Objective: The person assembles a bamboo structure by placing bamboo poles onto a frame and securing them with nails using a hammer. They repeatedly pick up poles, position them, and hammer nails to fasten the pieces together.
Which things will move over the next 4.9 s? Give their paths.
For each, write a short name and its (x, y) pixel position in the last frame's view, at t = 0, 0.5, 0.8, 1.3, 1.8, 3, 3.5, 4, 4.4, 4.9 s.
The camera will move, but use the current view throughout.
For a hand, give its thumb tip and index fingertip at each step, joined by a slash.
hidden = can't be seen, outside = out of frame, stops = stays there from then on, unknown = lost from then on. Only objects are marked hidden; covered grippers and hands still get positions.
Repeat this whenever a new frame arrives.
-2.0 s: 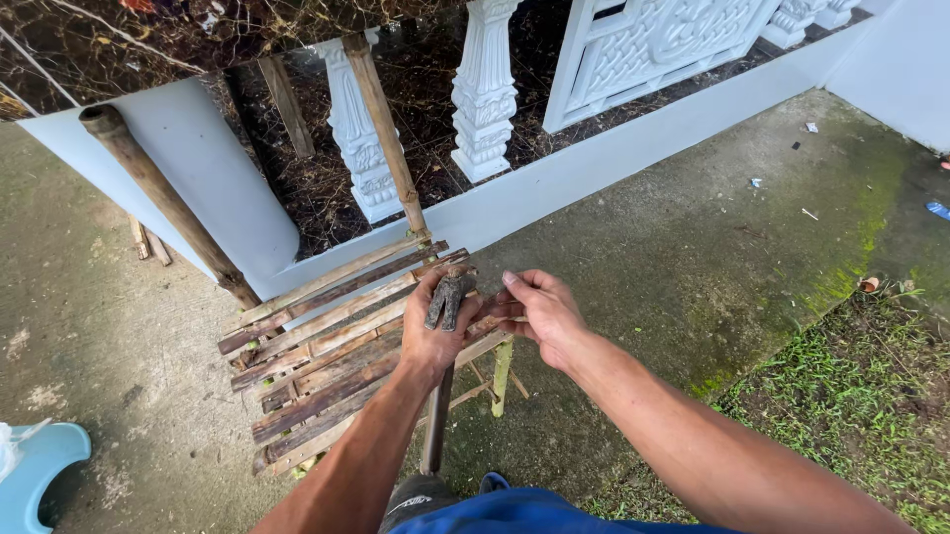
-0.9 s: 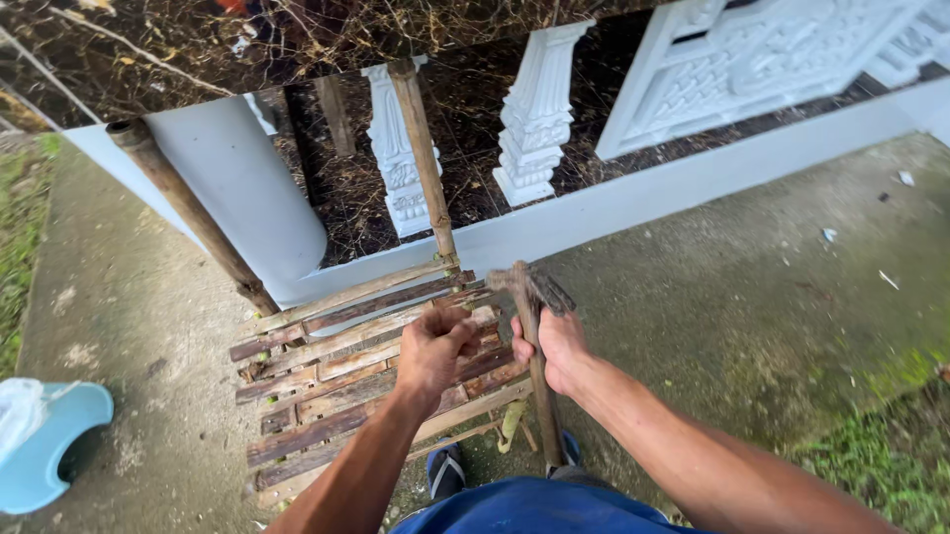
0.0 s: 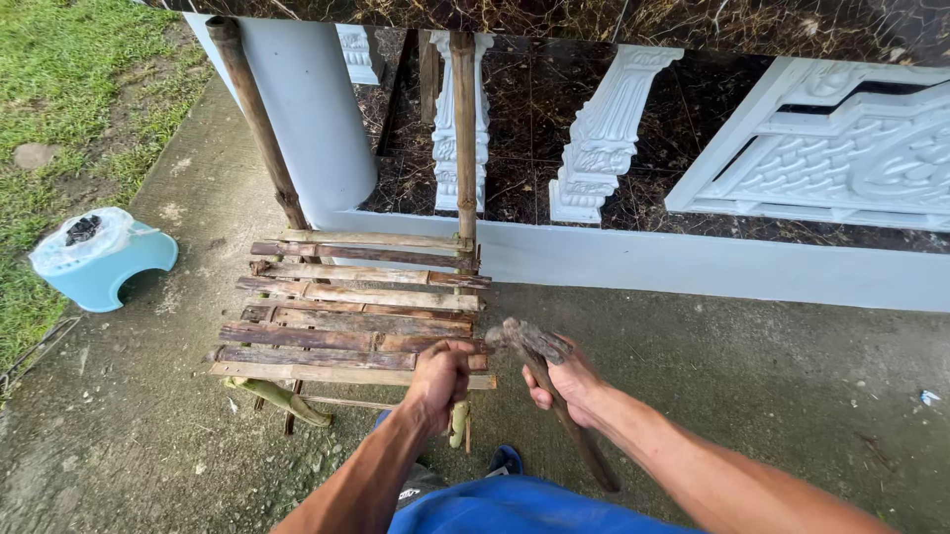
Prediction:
wooden-handled claw hammer: (548, 383) (511, 334) (488, 333) (484, 327) (513, 305) (488, 296) (481, 293) (482, 285) (482, 286) (484, 293)
small metal nail: (466, 355) (466, 295) (443, 294) (426, 291) (424, 279) (439, 289) (440, 288) hidden hidden hidden
left hand: (467, 362)/(472, 351) (476, 297)/(471, 299) (452, 294)/(453, 298) (429, 298)/(427, 296) (429, 279)/(426, 276) (444, 287)/(443, 287) stops
right hand: (532, 344)/(528, 362) (497, 284)/(486, 303) (465, 286)/(458, 300) (478, 284)/(468, 301) (495, 266)/(486, 278) (468, 276)/(467, 274) stops

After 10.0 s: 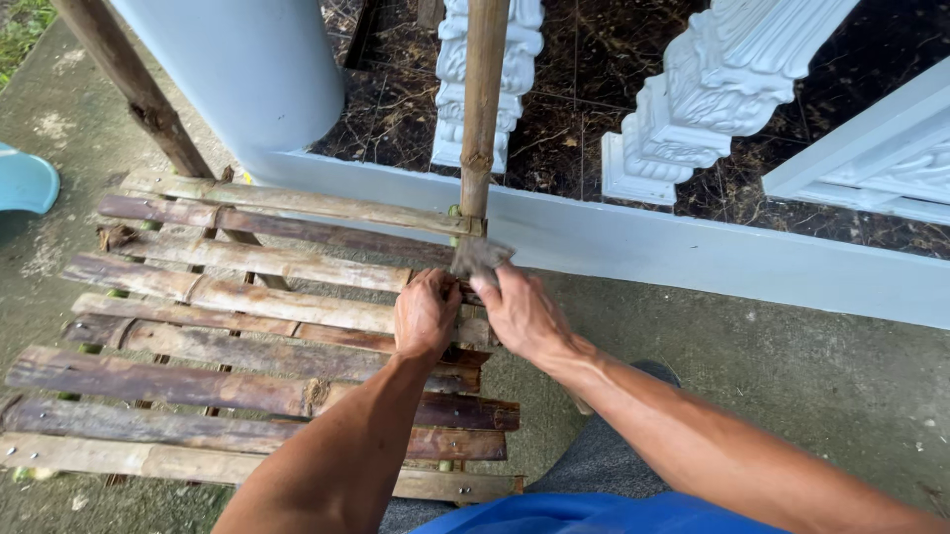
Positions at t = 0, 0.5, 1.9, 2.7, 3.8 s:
wooden-handled claw hammer: (518, 313) (523, 302) (523, 321) (539, 310) (549, 299)
left hand: (459, 287)/(452, 287) (458, 285)/(452, 293) (458, 283)/(453, 287) (465, 291)/(462, 287) (480, 297)/(472, 300)
right hand: (483, 272)/(483, 263) (485, 270)/(487, 266) (486, 285)/(486, 280) (499, 272)/(505, 264) (509, 277)/(506, 275)

